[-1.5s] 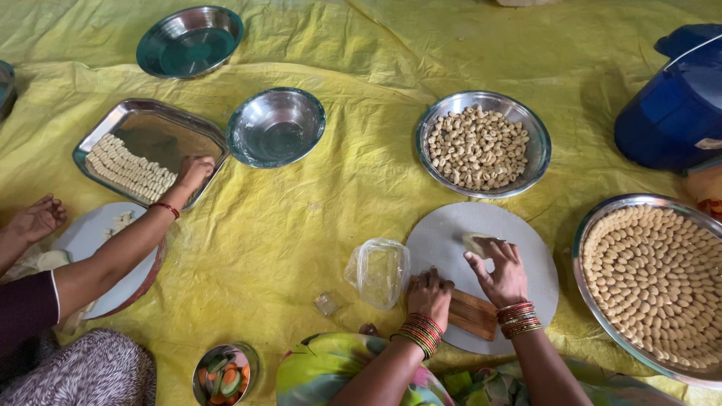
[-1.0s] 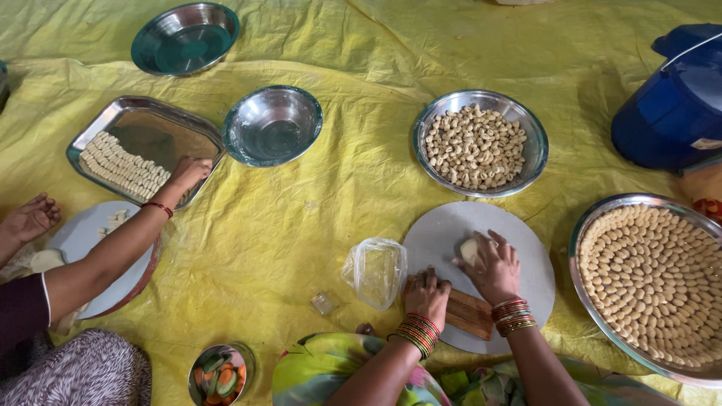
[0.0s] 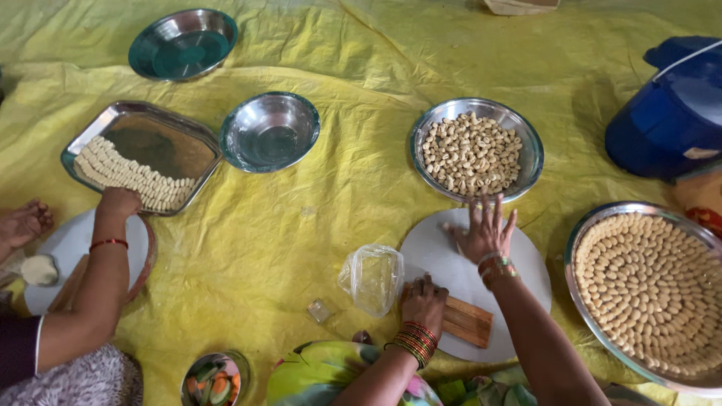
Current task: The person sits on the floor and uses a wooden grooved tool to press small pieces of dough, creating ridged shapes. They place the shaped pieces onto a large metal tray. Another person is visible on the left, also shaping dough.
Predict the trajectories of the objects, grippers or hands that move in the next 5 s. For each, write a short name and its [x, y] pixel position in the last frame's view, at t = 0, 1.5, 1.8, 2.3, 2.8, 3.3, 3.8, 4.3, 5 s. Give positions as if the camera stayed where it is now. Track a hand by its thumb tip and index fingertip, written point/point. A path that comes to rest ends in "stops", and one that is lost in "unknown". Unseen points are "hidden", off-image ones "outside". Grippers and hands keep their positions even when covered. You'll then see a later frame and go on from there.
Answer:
large dough lump: hidden hidden [463, 219] [456, 256] [472, 274] [557, 229] [465, 258] [467, 261] [474, 261]
left hand: [434, 304]/[439, 290] [435, 303]/[439, 289] [435, 311]/[439, 293] [431, 323]/[434, 290] [429, 306]/[435, 286] [432, 325]/[434, 285] [431, 317]/[434, 289] stops
right hand: [449, 226]/[473, 195] [448, 219]/[476, 192] [458, 193]/[493, 168] [459, 276]/[470, 244] [473, 289]/[486, 252] [547, 239]/[570, 224] [484, 294]/[469, 267] [464, 270]/[477, 258] [496, 278]/[490, 248]

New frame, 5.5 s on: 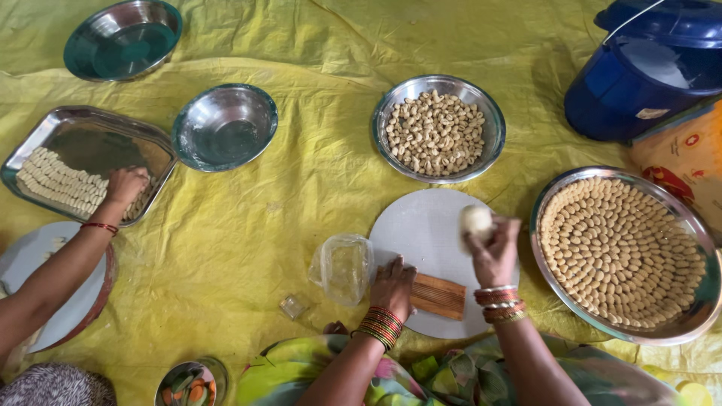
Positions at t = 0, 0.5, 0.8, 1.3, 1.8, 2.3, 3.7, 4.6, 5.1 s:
large dough lump: [476, 222] [437, 237] [435, 236] [454, 229] [433, 253] [446, 241] [423, 312] [410, 293] [392, 288]
tiny dough piece: hidden hidden hidden hidden hidden hidden hidden [474, 241] [431, 275]
left hand: [412, 308]/[411, 268] [405, 281]/[409, 263] [401, 288]/[409, 265] [406, 289]/[410, 261] [409, 297]/[410, 261] [416, 299]/[412, 260] [424, 296]/[431, 295] [406, 259]/[415, 267] [375, 245]/[386, 264]
right hand: [463, 230]/[488, 216] [442, 245]/[445, 224] [436, 247]/[450, 219] [458, 235]/[459, 219] [435, 256]/[446, 227] [442, 244]/[449, 232] [446, 299]/[442, 288] [482, 242]/[477, 234] [432, 275]/[428, 268]

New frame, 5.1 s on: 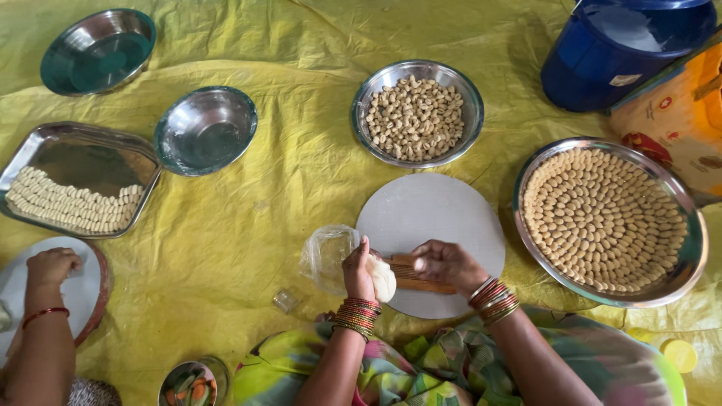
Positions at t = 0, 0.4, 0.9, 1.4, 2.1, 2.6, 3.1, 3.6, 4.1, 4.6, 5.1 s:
large dough lump: [381, 280] [395, 255] [425, 224] stops
tiny dough piece: [419, 264] [421, 255] [425, 245] [428, 235] [412, 248] [404, 261] [409, 262] [414, 263] [465, 223] [451, 229] hidden
left hand: [362, 239]/[375, 257] [368, 240]/[370, 222] [403, 262]/[402, 255] [401, 259]/[403, 257] [399, 253]/[403, 255] [402, 259]/[404, 259] [402, 259]/[405, 263] [404, 263]/[401, 265] [411, 262]/[406, 250] [423, 225]/[410, 214] [417, 231]/[415, 216]
right hand: [419, 264]/[416, 258] [403, 269]/[404, 247] [450, 232]/[448, 214] [436, 237]/[423, 232] [419, 251]/[410, 246] [409, 264]/[404, 250] [413, 268]/[409, 255] [415, 272]/[412, 262] [465, 222]/[468, 217] [449, 229]/[450, 230] [449, 224]/[450, 218]

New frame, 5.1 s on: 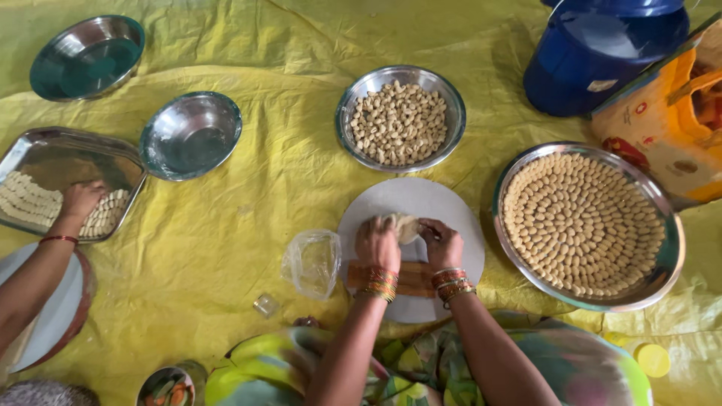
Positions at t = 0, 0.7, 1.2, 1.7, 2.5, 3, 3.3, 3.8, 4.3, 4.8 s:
grooved wooden board: [393, 279] [393, 279] [393, 279] [387, 295] [384, 284] [377, 281] [377, 280] [378, 279] [384, 278] [386, 277]
tiny dough piece: hidden hidden hidden [442, 234] hidden hidden [426, 262] [431, 251] [436, 240] [441, 260]
left hand: [392, 237]/[391, 222] [428, 205]/[407, 176] [407, 208]/[402, 191] [373, 305]/[369, 265] [350, 282]/[355, 275] [344, 283]/[346, 273] [344, 284]/[346, 273] [344, 284]/[346, 273] [352, 290]/[354, 270] [346, 286]/[351, 268]
right hand: [423, 231]/[424, 225] [444, 229]/[441, 226] [441, 232]/[438, 228] [444, 235]/[437, 239] [449, 252]/[444, 252] [435, 251]/[434, 256] [426, 264]/[434, 262] [428, 254]/[429, 250] [438, 240]/[439, 238] [439, 259]/[442, 256]

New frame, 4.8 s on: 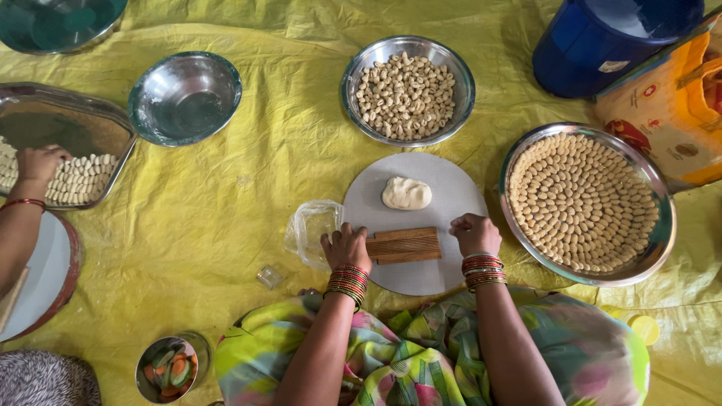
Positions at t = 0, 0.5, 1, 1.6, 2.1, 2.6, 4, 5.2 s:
large dough lump: [406, 194] [406, 194] [406, 194] [406, 194] [406, 194] [406, 194] [406, 194] [403, 273]
tiny dough piece: [453, 230] [435, 233] [416, 237] [405, 241] [413, 239] [421, 238] [375, 238] [384, 236]
left hand: [358, 254]/[362, 237] [365, 262]/[361, 237] [383, 236]/[375, 240] [382, 236]/[373, 241] [380, 237]/[373, 243] [379, 238]/[373, 243] [372, 236]/[361, 234] [390, 238]/[418, 242]
right hand: [451, 229]/[454, 226] [448, 220]/[446, 216] [419, 236]/[416, 232] [405, 243]/[407, 235] [414, 240]/[417, 234] [426, 238]/[428, 232] [443, 158]/[440, 156] [416, 258]/[403, 244]

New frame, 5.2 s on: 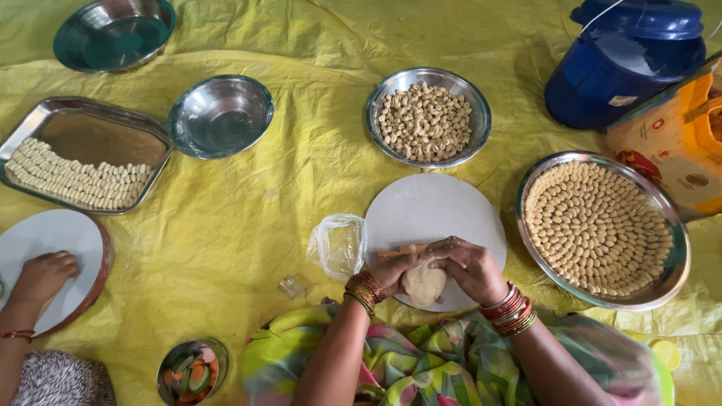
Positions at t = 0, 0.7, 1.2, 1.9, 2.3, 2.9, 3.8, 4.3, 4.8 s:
large dough lump: [424, 282] [420, 281] [413, 276] [343, 238] [353, 215] [392, 223] [391, 214] stops
small dough chunk: hidden hidden hidden [468, 246] [476, 218] [462, 226] hidden hidden hidden
left hand: [412, 249]/[437, 256] [421, 258]/[440, 260] [429, 270]/[428, 265] [349, 225]/[342, 234] [359, 218]/[315, 207] [377, 237]/[382, 200] [425, 235]/[430, 228] [433, 245]/[422, 212] [445, 246]/[426, 208]
right hand: [438, 266]/[427, 253] [437, 283]/[425, 252] [431, 281]/[423, 256] [464, 257]/[458, 246] [481, 222]/[481, 211] [459, 234]/[471, 219] [432, 231]/[439, 206] [442, 243]/[432, 206] [453, 225]/[428, 209]

